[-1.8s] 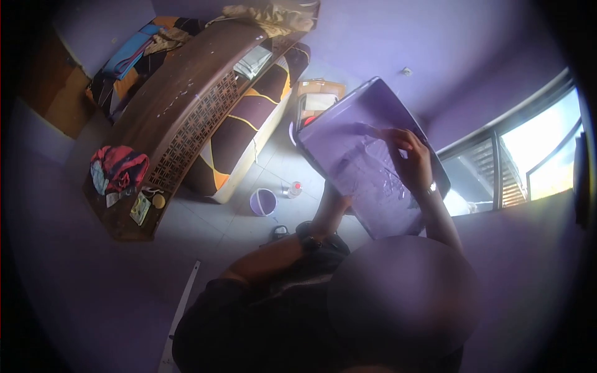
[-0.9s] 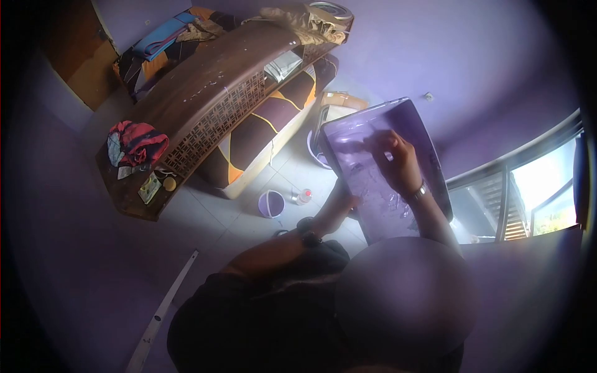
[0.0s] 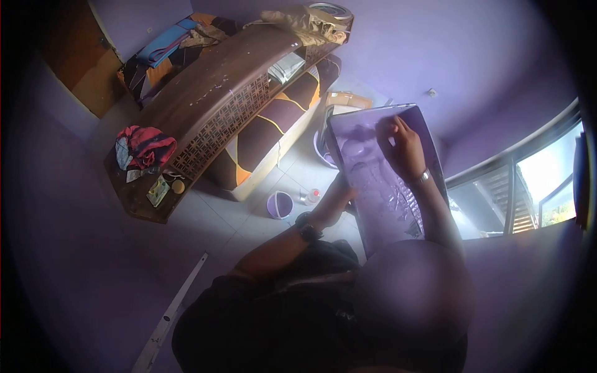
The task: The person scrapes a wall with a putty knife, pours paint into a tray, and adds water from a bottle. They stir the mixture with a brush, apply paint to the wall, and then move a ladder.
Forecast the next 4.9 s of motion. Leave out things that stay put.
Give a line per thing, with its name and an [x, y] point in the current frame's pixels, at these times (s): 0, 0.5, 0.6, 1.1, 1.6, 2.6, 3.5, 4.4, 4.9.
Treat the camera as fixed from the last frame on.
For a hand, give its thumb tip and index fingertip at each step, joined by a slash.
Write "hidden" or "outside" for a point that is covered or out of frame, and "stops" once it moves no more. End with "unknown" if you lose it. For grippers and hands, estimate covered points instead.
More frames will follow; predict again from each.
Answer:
purple-coated paint tray: [384, 177] [386, 178] [388, 175] [404, 166] [421, 167] [328, 222] [166, 215] [138, 151] [135, 155]
small paintbrush: [384, 130] [357, 146] [357, 129] [401, 123] [407, 138] [293, 234] [113, 213] [115, 121] [112, 138]
left hand: [356, 191]/[360, 170] [356, 188]/[360, 167] [358, 188]/[362, 167] [376, 182]/[374, 164] [398, 184]/[393, 167] [313, 256]/[290, 234] [154, 244]/[153, 228] [128, 174]/[132, 166] [128, 183]/[132, 179]
right hand: [377, 134]/[379, 129] [366, 141]/[369, 135] [368, 127]/[371, 123] [396, 126]/[396, 120] [414, 137]/[413, 132] [282, 228]/[276, 222] [112, 204]/[113, 200] [116, 123]/[115, 121] [112, 138]/[112, 135]

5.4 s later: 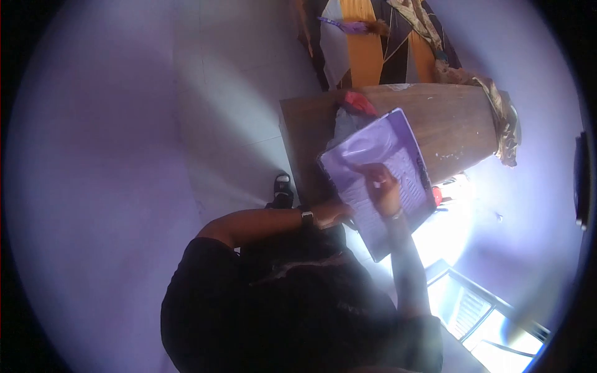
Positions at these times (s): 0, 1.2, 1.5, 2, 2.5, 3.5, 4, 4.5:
small paintbrush: [356, 168] [375, 146] [392, 134] [383, 136] [364, 158] [348, 172] [342, 158] [346, 175]
right hand: [371, 170]/[371, 164] [385, 152]/[384, 147] [398, 141]/[399, 137] [390, 145]/[390, 141] [378, 162]/[379, 157] [355, 175]/[359, 167] [352, 166]/[356, 158] [352, 175]/[356, 169]

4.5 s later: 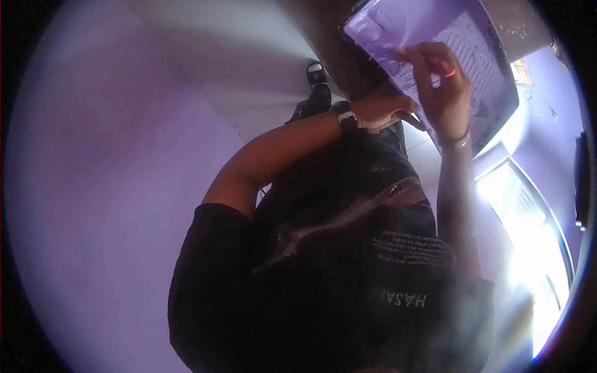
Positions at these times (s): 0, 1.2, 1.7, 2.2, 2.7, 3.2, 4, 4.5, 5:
purple-coated paint tray: [438, 56] [427, 60] [423, 57] [426, 59] [426, 54] stops
small paintbrush: [399, 53] [409, 12] [400, 23] outside outside outside [455, 2] outside [455, 0]
right hand: [410, 53]/[414, 42] [422, 20]/[426, 13] [421, 22]/[423, 14] outside outside outside outside outside outside

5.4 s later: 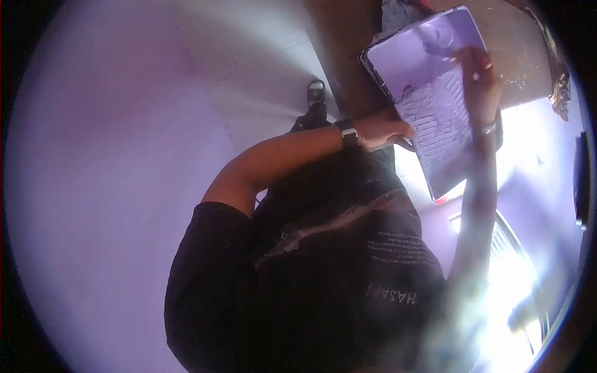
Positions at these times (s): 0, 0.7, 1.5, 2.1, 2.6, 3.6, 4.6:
purple-coated paint tray: [432, 95] [431, 96] [436, 94] [433, 94] [441, 97] [476, 145] [332, 268]
small paintbrush: [453, 57] [438, 56] [491, 68] [442, 53] [508, 77] [534, 244] hidden
left hand: [413, 133]/[425, 121] [414, 133]/[426, 126] [413, 134]/[427, 124] [412, 133]/[426, 123] [416, 132]/[425, 119] [420, 139]/[428, 127] [322, 90]/[335, 123]
right hand: [461, 55]/[462, 49] [448, 64]/[451, 58] [528, 94]/[518, 82] [456, 68]/[456, 59] [515, 119]/[525, 104] [512, 255]/[523, 258] unknown

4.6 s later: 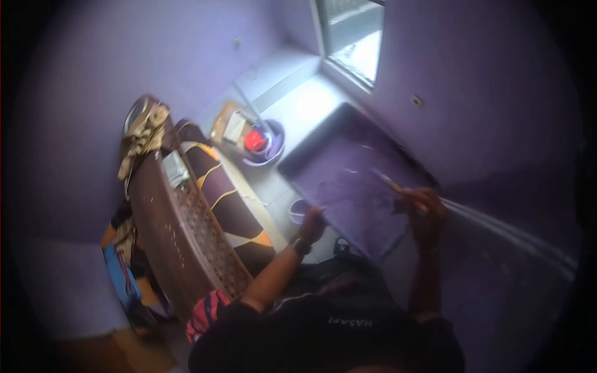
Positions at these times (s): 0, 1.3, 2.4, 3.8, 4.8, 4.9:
purple-coated paint tray: [356, 179] [395, 125] [440, 108] stops
small paintbrush: [394, 186] [409, 123] [510, 149] [539, 156] [520, 183] [541, 168]
left hand: [322, 211]/[326, 205] [371, 132]/[376, 127] [428, 110]/[426, 104] [429, 103]/[427, 101] stops
right hand: [405, 199]/[409, 192] [411, 131]/[408, 132] [510, 152]/[504, 157] [539, 160]/[534, 159] [519, 184]/[518, 188] [542, 172]/[538, 173]

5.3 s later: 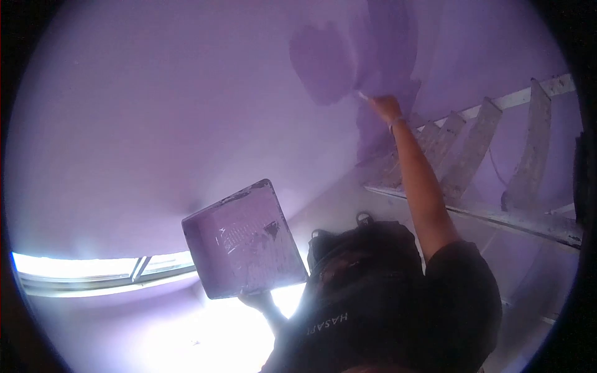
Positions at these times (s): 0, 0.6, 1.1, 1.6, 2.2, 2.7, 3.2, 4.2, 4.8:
purple-coated paint tray: [244, 242] [244, 240] [244, 240] [246, 242] [245, 244] [243, 245] [248, 247] [252, 253] [248, 250]
small paintbrush: [366, 97] [364, 78] [369, 98] [361, 115] [349, 120] [330, 113] [310, 99] [267, 43] [275, 66]
left hand: [244, 285]/[241, 277] [243, 283]/[239, 274] [244, 282]/[239, 272] [246, 284]/[244, 276] [259, 278]/[248, 277] [255, 280]/[248, 281] [254, 289]/[252, 282] [261, 290]/[256, 284] [261, 285]/[256, 282]
right hand: [364, 102]/[369, 98] [366, 83]/[369, 78] [367, 99]/[373, 94] [365, 113]/[361, 108] [353, 119]/[357, 122] [330, 113]/[337, 118] [313, 99]/[317, 102] [276, 47]/[276, 51] [285, 67]/[286, 76]

